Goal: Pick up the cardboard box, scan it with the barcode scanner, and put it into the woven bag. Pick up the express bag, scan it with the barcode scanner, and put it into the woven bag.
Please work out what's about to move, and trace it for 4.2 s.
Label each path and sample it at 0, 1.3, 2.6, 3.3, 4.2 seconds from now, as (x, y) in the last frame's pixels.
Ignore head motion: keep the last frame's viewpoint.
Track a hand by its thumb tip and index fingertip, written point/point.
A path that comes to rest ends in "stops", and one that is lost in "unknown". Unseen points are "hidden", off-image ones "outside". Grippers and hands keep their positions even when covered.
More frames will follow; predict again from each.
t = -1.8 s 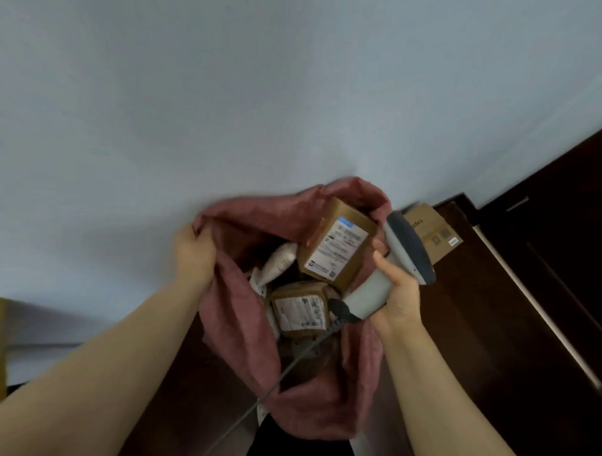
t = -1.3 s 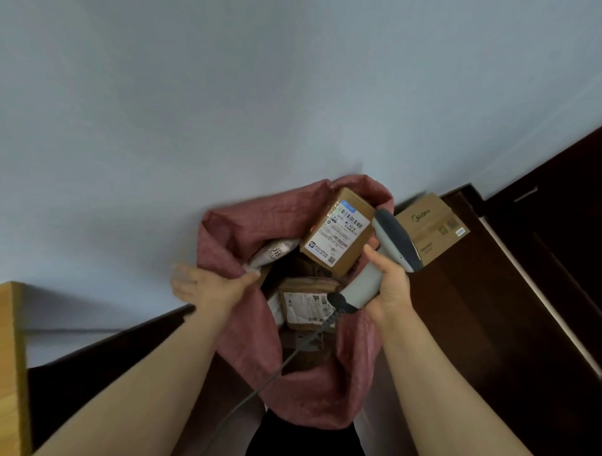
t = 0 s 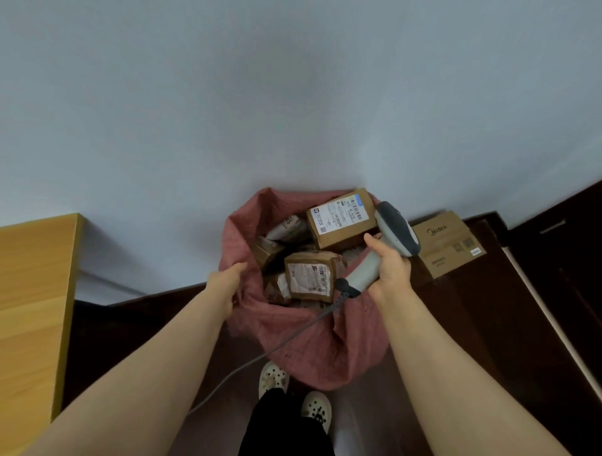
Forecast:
gray barcode scanner: (384, 248) outside outside outside outside
pink woven bag: (306, 290) (314, 277) stops
left hand: (246, 264)/(238, 272) (114, 393)/(115, 328) outside outside outside
right hand: (359, 239)/(374, 237) outside outside outside outside

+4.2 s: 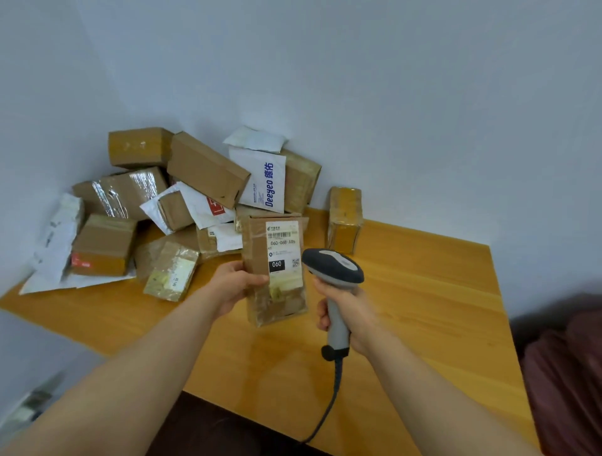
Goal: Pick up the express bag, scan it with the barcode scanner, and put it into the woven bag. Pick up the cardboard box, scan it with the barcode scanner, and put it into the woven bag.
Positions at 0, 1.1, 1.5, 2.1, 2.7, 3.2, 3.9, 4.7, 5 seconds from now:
gray barcode scanner: (335, 293) (363, 283) (466, 349) outside outside outside outside (446, 308) (433, 302)
flat cardboard box with 060 label: (276, 269) (291, 259) (391, 292) outside outside outside outside stops
left hand: (268, 282)/(265, 269) (283, 268)/(281, 256) (376, 291)/(377, 288) outside outside outside outside (375, 240)/(339, 210) (364, 230)/(328, 203)
right hand: (309, 284)/(313, 294) (333, 287)/(344, 289) (435, 331)/(446, 334) outside outside outside outside (427, 289)/(420, 297) (417, 283)/(411, 292)

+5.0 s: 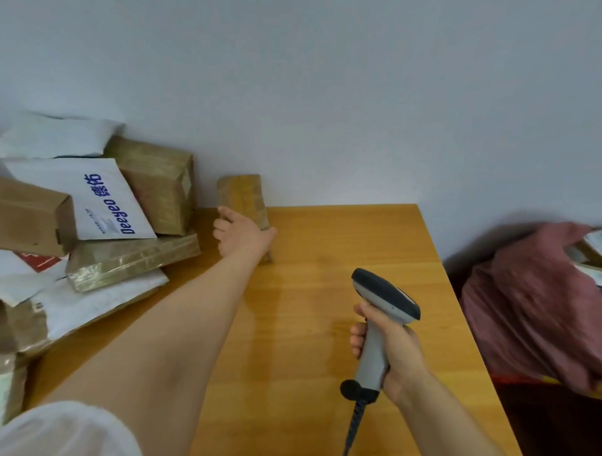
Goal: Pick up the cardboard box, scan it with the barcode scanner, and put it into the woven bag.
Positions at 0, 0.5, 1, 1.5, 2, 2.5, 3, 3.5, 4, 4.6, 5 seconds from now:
gray barcode scanner: (379, 324) (414, 371) (414, 385) (387, 386) (371, 400) (387, 399) (380, 379) (556, 411) outside outside outside
small cardboard box with yellow tape: (244, 212) (301, 319) (320, 342) (305, 361) (244, 297) (248, 295) (262, 288) (438, 329) outside outside (575, 259)
left hand: (275, 230)/(216, 206) (295, 374)/(291, 319) (283, 337)/(259, 305) (299, 371)/(282, 356) (244, 340)/(212, 299) (252, 332)/(214, 293) (262, 316)/(234, 283) (436, 325)/(425, 336) outside outside outside/(591, 239)
right hand: (354, 306)/(350, 314) (385, 355)/(383, 362) (383, 371)/(382, 376) (357, 387)/(343, 365) (322, 412)/(338, 419) (341, 421)/(362, 424) (333, 395)/(352, 400) (515, 391)/(519, 380) outside outside outside

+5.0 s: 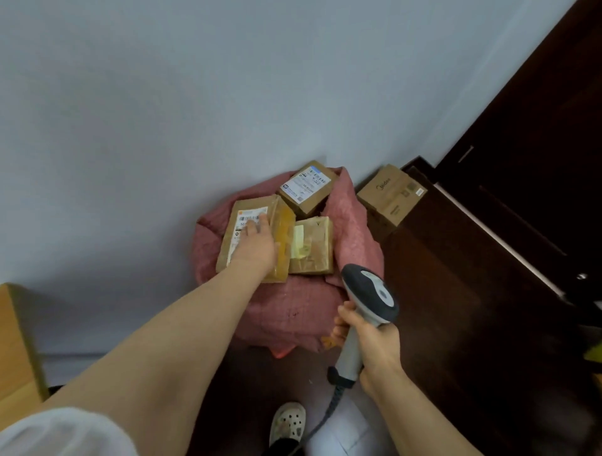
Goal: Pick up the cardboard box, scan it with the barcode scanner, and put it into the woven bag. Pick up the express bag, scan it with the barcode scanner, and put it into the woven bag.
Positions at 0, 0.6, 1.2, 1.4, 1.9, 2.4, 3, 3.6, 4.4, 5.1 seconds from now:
gray barcode scanner: (362, 318) outside hidden hidden hidden hidden hidden outside hidden hidden
small cardboard box with yellow tape: (256, 239) (261, 252) stops
left hand: (275, 240)/(257, 211) (256, 387)/(217, 329) unknown
right hand: (337, 311)/(339, 311) outside unknown

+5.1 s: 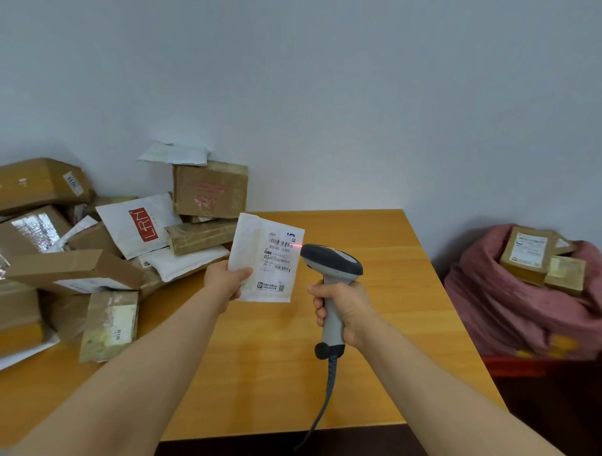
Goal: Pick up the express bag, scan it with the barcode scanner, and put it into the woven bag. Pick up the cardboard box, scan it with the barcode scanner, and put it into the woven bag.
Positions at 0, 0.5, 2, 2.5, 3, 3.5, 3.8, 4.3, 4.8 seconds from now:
gray barcode scanner: (333, 290) (405, 303) outside outside outside outside outside outside outside
pink woven bag: (525, 293) (525, 293) (525, 293) (511, 289) (528, 291) (506, 290) (493, 291) (487, 296) (475, 289)
white Deeyeo express bag: (265, 259) (335, 269) outside outside outside outside outside outside outside
left hand: (249, 269)/(244, 266) (315, 277)/(309, 280) (589, 228)/(588, 224) (578, 225)/(579, 219) outside outside outside/(594, 261) outside/(594, 262) (598, 276)/(590, 259)
right hand: (305, 293)/(316, 294) (379, 296)/(391, 295) outside (599, 276)/(596, 282) outside outside outside outside outside

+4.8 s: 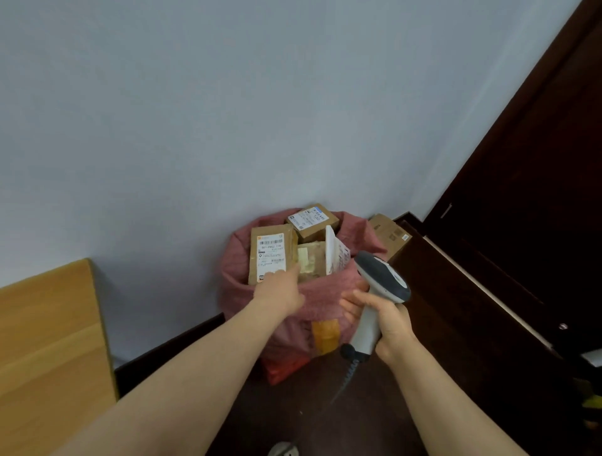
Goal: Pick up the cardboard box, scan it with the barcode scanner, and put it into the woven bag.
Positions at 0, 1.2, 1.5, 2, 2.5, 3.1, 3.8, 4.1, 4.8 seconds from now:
gray barcode scanner: (376, 300) outside outside outside outside hidden hidden hidden hidden

